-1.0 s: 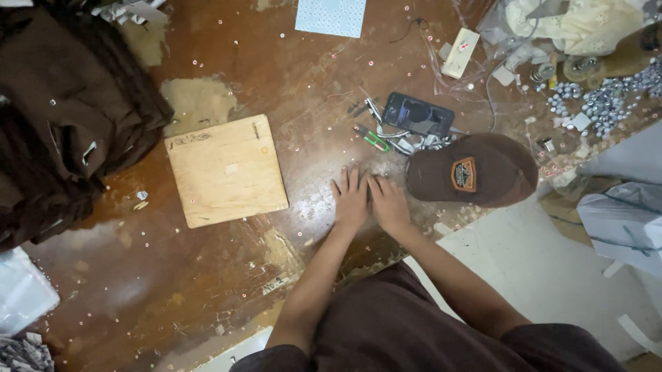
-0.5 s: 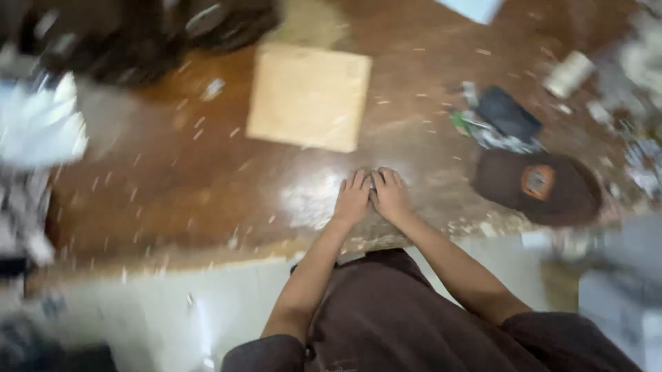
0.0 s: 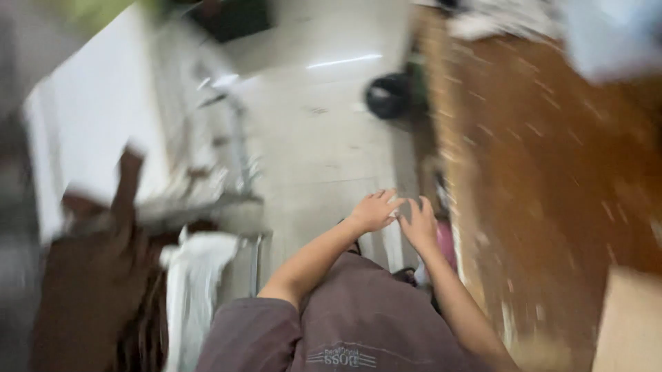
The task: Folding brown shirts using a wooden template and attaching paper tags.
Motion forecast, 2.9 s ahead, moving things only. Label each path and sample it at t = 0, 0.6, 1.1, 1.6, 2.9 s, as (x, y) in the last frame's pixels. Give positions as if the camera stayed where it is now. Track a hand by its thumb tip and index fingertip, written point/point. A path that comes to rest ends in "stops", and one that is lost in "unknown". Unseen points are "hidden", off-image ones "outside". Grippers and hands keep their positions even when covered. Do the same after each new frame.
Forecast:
brown long-sleeved shirt: (83, 300) (83, 300) (83, 300) (51, 307) (448, 287)
left hand: (395, 221)/(404, 202) (297, 233)/(288, 221) (126, 371)/outside (115, 367)/(112, 361) (489, 233)/(473, 222)
right hand: (401, 216)/(411, 201) (313, 218)/(305, 209) (170, 250)/(161, 246) (135, 241)/(130, 243) (402, 356)/(405, 358)

